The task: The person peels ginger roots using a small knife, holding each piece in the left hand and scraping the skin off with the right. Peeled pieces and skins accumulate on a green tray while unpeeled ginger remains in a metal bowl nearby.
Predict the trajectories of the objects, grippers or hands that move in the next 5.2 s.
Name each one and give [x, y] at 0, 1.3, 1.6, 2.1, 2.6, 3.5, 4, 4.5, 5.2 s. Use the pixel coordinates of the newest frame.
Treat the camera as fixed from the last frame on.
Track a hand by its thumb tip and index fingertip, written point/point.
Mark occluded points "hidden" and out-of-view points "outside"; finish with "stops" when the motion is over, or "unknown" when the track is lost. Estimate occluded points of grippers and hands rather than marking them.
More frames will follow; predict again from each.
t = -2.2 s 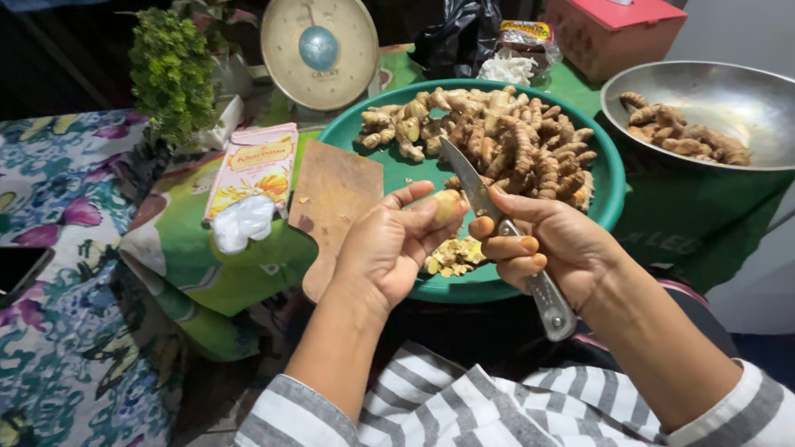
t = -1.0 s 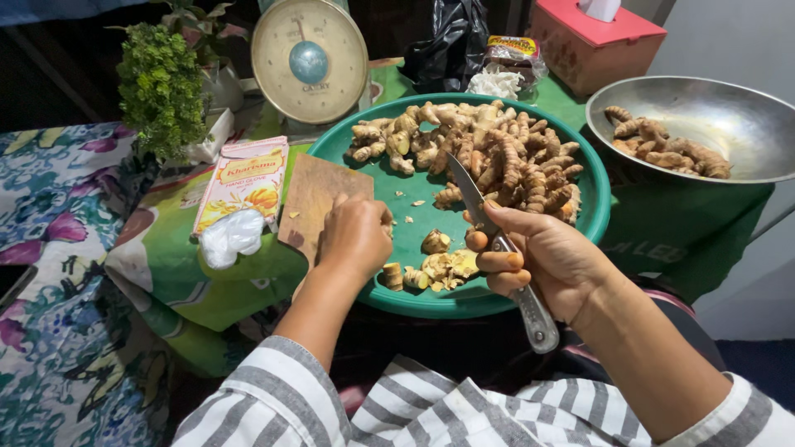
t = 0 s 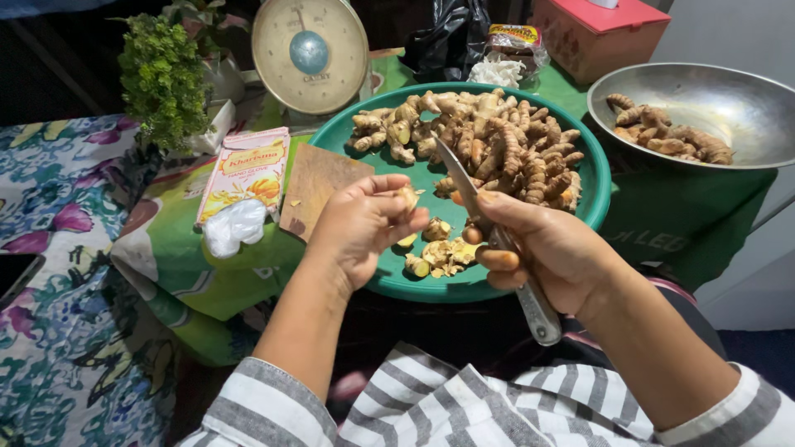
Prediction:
small kitchen knife: [499, 238] [467, 242] [475, 250] [481, 247] [487, 239] [480, 248] [485, 242] stops
small ginger chunk with skin: [406, 197] [427, 198] [432, 199] [436, 207] [427, 201] [440, 199] [434, 204] [417, 222] [418, 221]
left hand: [404, 202]/[402, 184] [418, 194]/[422, 184] [422, 192]/[428, 186] [428, 199]/[434, 192] [421, 197]/[426, 188] [436, 197]/[438, 191] [434, 197]/[433, 193] [421, 219]/[422, 209] [424, 226]/[420, 209]
right hand: [490, 198]/[468, 208] [460, 228]/[437, 196] [456, 221]/[444, 191] [461, 225]/[443, 200] [469, 207]/[461, 220] [449, 215]/[440, 201] [478, 209]/[465, 219] [465, 211]/[462, 225] [466, 203]/[456, 211]

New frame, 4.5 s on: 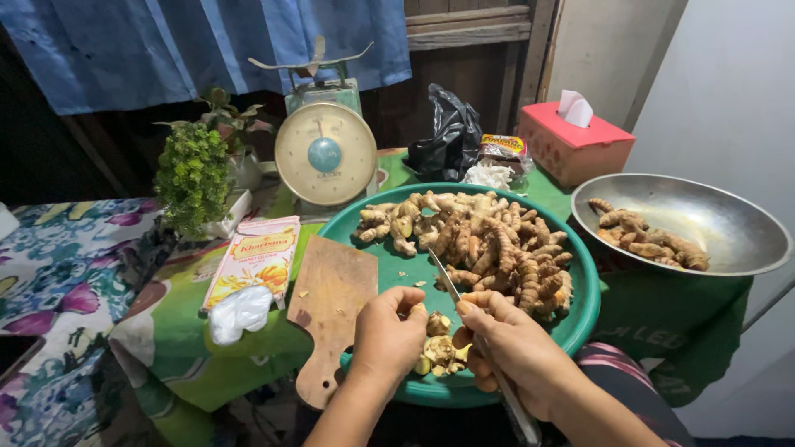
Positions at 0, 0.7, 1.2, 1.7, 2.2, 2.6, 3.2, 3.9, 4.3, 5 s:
small ginger chunk with skin: [417, 310] [419, 310] [422, 302] [433, 288] [432, 282] [421, 276] [432, 280] [435, 280] [428, 284] [421, 282]
left hand: [422, 308]/[422, 297] [424, 315]/[421, 299] [426, 309]/[417, 280] [423, 289]/[417, 276] [425, 285]/[428, 270] [420, 289]/[427, 262] [433, 285]/[438, 267] [434, 282]/[437, 271] [425, 284]/[426, 268] [416, 283]/[415, 269]
right hand: [463, 303]/[460, 316] [463, 297]/[454, 302] [463, 300]/[448, 294] [465, 304]/[444, 284] [462, 310]/[444, 283] [451, 323]/[435, 281] [453, 310]/[439, 291] [453, 303]/[440, 286] [474, 287]/[459, 304] [452, 320]/[438, 280]

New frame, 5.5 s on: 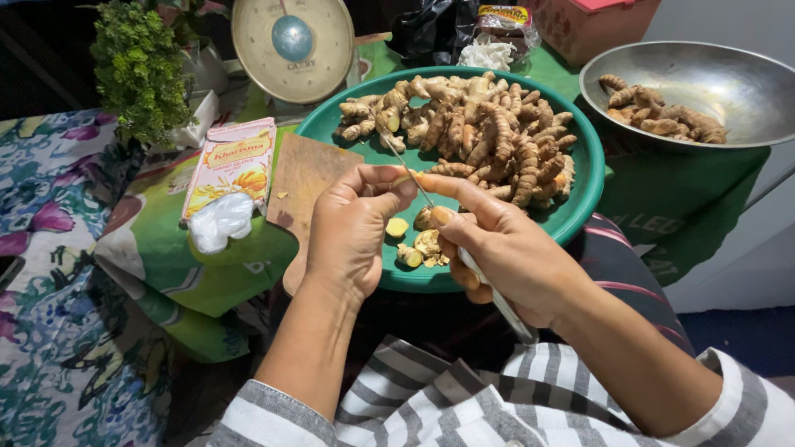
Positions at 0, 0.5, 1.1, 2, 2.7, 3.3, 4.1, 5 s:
small kitchen knife: [461, 245] [465, 238] [463, 240] [457, 231] [467, 223] [459, 236] [453, 236] [476, 219]
right hand: [447, 226]/[420, 182] [453, 215]/[426, 182] [443, 216]/[426, 192] [440, 204]/[423, 192] [449, 187]/[442, 191] [435, 212]/[413, 181] [433, 209]/[417, 193] [467, 185]/[440, 190]

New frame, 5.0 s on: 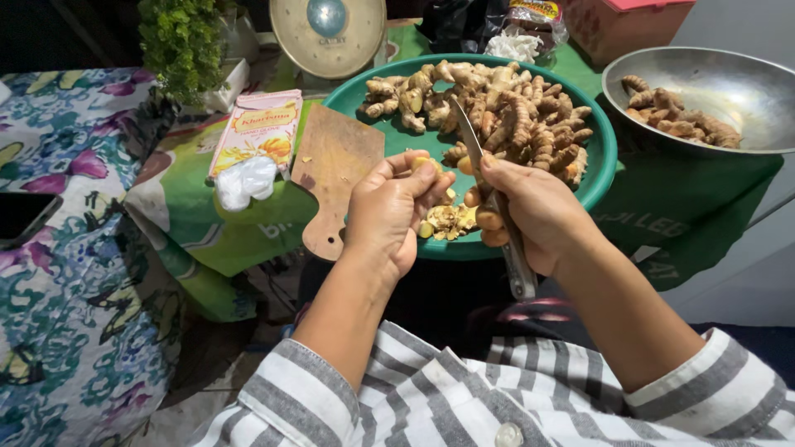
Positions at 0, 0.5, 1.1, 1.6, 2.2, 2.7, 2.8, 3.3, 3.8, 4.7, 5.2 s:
small kitchen knife: [493, 197] [469, 212] [469, 214] [487, 204] [469, 211] [476, 205] [485, 206] [469, 214] stops
left hand: [429, 164]/[425, 158] [420, 169]/[418, 153] [434, 163]/[424, 154] [426, 161]/[420, 145] [426, 152]/[424, 142] [435, 165]/[430, 152] [426, 165]/[428, 153] [430, 171]/[420, 154] [439, 169]/[430, 157] [417, 166]/[413, 149] [412, 170]/[407, 143]
right hand: [489, 164]/[462, 168] [457, 192]/[442, 159] [452, 189]/[437, 164] [479, 163]/[460, 177] [455, 181]/[437, 156] [474, 166]/[454, 159] [483, 165]/[464, 168] [454, 187]/[441, 166] [456, 180]/[441, 167] [458, 184]/[442, 156] [459, 191]/[435, 159]

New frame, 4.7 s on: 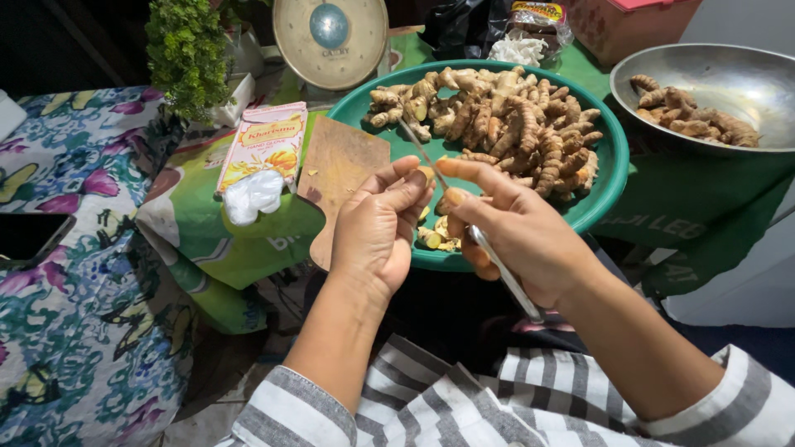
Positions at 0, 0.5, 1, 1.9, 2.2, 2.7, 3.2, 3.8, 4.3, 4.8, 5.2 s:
small kitchen knife: [471, 226] [466, 228] [468, 231] [470, 232] [473, 231] [470, 228] [486, 220] [468, 230] [472, 225] [466, 231] [467, 231]
small ginger chunk with skin: [422, 175] [412, 168] [411, 171] [421, 178] [417, 176] [436, 190] [428, 180] [416, 173] [428, 172] [419, 175] [418, 171]
left hand: [415, 179]/[411, 163] [411, 184]/[404, 157] [410, 184]/[402, 159] [425, 183]/[413, 165] [417, 179]/[408, 163] [427, 188]/[423, 174] [412, 178]/[412, 170] [408, 185]/[404, 164] [424, 179]/[415, 166] [419, 181]/[408, 165] [412, 178]/[405, 168]
right hand: [456, 198]/[440, 169] [457, 206]/[432, 172] [456, 208]/[431, 175] [456, 211]/[433, 186] [462, 207]/[432, 181] [453, 209]/[445, 187] [473, 184]/[459, 194] [456, 209]/[433, 172] [457, 193]/[436, 173] [450, 210]/[428, 180] [456, 198]/[427, 177]

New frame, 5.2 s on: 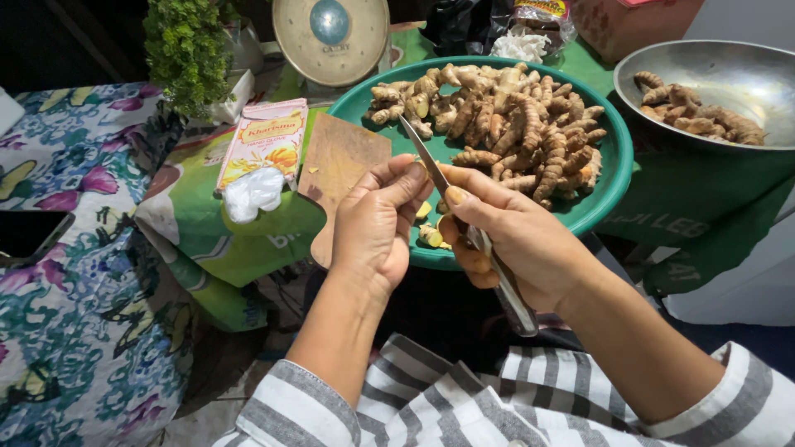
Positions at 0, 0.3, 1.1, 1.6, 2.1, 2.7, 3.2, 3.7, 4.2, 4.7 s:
small kitchen knife: [468, 227] [465, 225] [491, 223] [473, 226] [464, 237] [469, 232] [472, 225] [478, 216] [474, 229] [467, 234]
small ginger chunk with skin: [419, 166] [436, 175] [418, 184] [419, 176] [413, 177] [420, 182] [437, 195] [440, 193] [419, 179] [424, 186]
left hand: [412, 173]/[406, 163] [425, 179]/[418, 171] [411, 187]/[399, 176] [415, 181]/[408, 166] [410, 183]/[407, 166] [419, 187]/[415, 170] [432, 187]/[430, 175] [433, 190]/[432, 174] [414, 185]/[413, 168] [424, 191]/[421, 173]
right hand: [457, 193]/[428, 172] [444, 194]/[438, 183] [488, 180]/[467, 173] [461, 204]/[445, 173] [450, 216]/[427, 178] [457, 210]/[431, 178] [455, 195]/[448, 190] [469, 182]/[455, 188] [461, 209]/[435, 178] [446, 211]/[429, 189]

